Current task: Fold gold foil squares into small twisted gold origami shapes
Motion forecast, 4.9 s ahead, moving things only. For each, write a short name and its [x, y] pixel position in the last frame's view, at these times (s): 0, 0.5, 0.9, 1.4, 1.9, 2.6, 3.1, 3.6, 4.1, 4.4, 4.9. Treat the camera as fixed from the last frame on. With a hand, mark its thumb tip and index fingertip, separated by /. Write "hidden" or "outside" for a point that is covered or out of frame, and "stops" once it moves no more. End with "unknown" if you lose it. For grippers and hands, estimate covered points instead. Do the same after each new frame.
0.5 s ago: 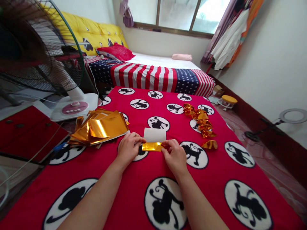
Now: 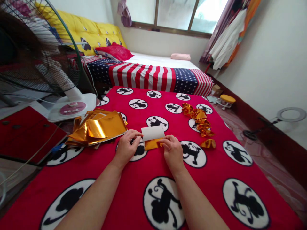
gold foil square with white back: [153, 138] [152, 137] [152, 136] [151, 137] [150, 135] [152, 136] [153, 136] [154, 142] [153, 148] [153, 148] [153, 145]
left hand: [140, 136]/[144, 137] [147, 144]/[149, 143] [147, 146]/[149, 147] [148, 146]/[149, 146] [169, 164]/[166, 139] [153, 151]/[151, 137] [145, 146]/[151, 134] [144, 136]/[141, 124] [149, 142]/[152, 136] [151, 147]/[154, 136] [151, 143]/[152, 137]
right hand: [165, 143]/[158, 143] [158, 147]/[153, 145] [144, 154]/[148, 139] [149, 153]/[159, 139] [154, 156]/[156, 140] [157, 152]/[158, 138] [162, 147]/[162, 134] [165, 139]/[171, 128] [162, 142]/[159, 140] [160, 145]/[158, 138] [157, 145]/[156, 138]

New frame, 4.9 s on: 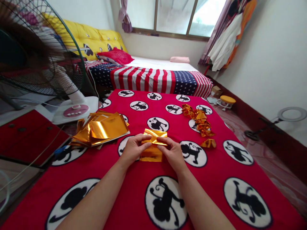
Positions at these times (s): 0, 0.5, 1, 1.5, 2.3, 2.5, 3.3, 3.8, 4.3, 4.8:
left hand: [152, 143]/[153, 138] [152, 142]/[152, 141] [150, 141]/[151, 142] [150, 140]/[148, 141] [149, 139]/[146, 139] [147, 138]/[146, 138] [149, 139]/[147, 139] [149, 139]/[145, 138] [149, 139]/[142, 132] [149, 139]/[142, 131]
right hand: [158, 145]/[157, 138] [160, 143]/[159, 141] [162, 141]/[164, 140] [163, 141]/[169, 137] [164, 140]/[168, 136] [164, 140]/[169, 138] [167, 138]/[169, 140] stops

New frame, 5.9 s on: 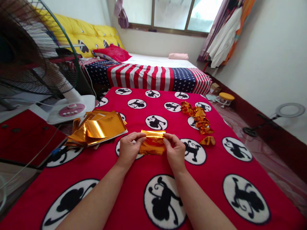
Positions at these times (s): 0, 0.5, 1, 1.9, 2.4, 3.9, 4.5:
gold foil square with white back: [153, 142] [153, 143] [153, 145] [156, 147] stops
left hand: [145, 137]/[146, 135] [145, 138]/[147, 137] [145, 136]/[146, 138] [152, 141]/[152, 140] [152, 142]/[154, 144] [150, 140]/[151, 141] [151, 143]/[152, 145]
right hand: [165, 139]/[163, 135] [165, 139]/[163, 137] [166, 138]/[163, 139] [167, 139]/[165, 140] [159, 143]/[157, 143] stops

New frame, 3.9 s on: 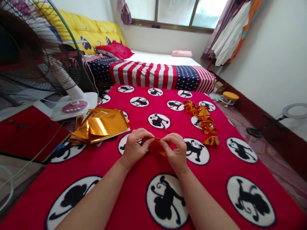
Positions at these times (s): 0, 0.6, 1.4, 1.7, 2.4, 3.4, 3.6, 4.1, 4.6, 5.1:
gold foil square with white back: [157, 146] [158, 147] [156, 145] [161, 139] [157, 149] [156, 148] [156, 148] [156, 150] [156, 151] [153, 148]
left hand: [153, 138]/[154, 139] [154, 142]/[155, 144] [146, 136]/[149, 137] [141, 129]/[143, 130] [156, 137]/[155, 138] [154, 144]/[155, 143] [153, 144]/[154, 138] [152, 143]/[152, 133] [154, 144]/[153, 132] [154, 142]/[148, 132]
right hand: [161, 139]/[162, 143] [161, 141]/[161, 144] [165, 139]/[165, 142] [173, 136]/[172, 140] [159, 141]/[162, 141] [157, 144]/[158, 146] [157, 145]/[158, 146] [157, 144]/[159, 145] stops

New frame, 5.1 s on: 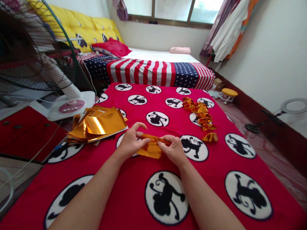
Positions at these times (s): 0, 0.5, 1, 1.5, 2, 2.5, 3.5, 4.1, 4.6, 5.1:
gold foil square with white back: [152, 146] [150, 146] [151, 146] [154, 148] [152, 147] [153, 147] [155, 151] [151, 147] [153, 149] [151, 139]
left hand: [152, 140]/[146, 130] [149, 138]/[141, 128] [150, 139]/[143, 129] [153, 143]/[149, 129] [146, 141]/[148, 127] [152, 140]/[150, 130] [151, 137]/[154, 139] [149, 134]/[145, 137] [155, 142]/[152, 142] [145, 130]/[146, 128]
right hand: [158, 143]/[157, 144] [161, 142]/[161, 148] [157, 143]/[158, 142] [155, 143]/[156, 145] [157, 142]/[158, 144] [154, 144]/[156, 145] [157, 140]/[158, 143] [159, 139]/[159, 141] [157, 140]/[159, 140] [163, 135]/[164, 136]

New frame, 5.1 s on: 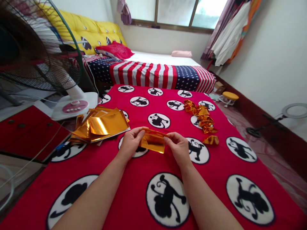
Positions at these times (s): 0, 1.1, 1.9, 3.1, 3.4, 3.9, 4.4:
gold foil square with white back: [153, 141] [158, 137] [156, 139] [152, 130] [158, 138] [153, 138] [151, 142]
left hand: [147, 131]/[148, 130] [153, 137]/[150, 135] [150, 133]/[149, 135] [148, 131]/[148, 134] [151, 135]/[154, 133] [150, 131]/[145, 122] [149, 133]/[145, 125]
right hand: [164, 137]/[165, 137] [168, 134]/[172, 128] [164, 137]/[167, 131] [162, 143]/[159, 134] [174, 134]/[174, 126] [166, 135]/[168, 133] [167, 141]/[158, 135]

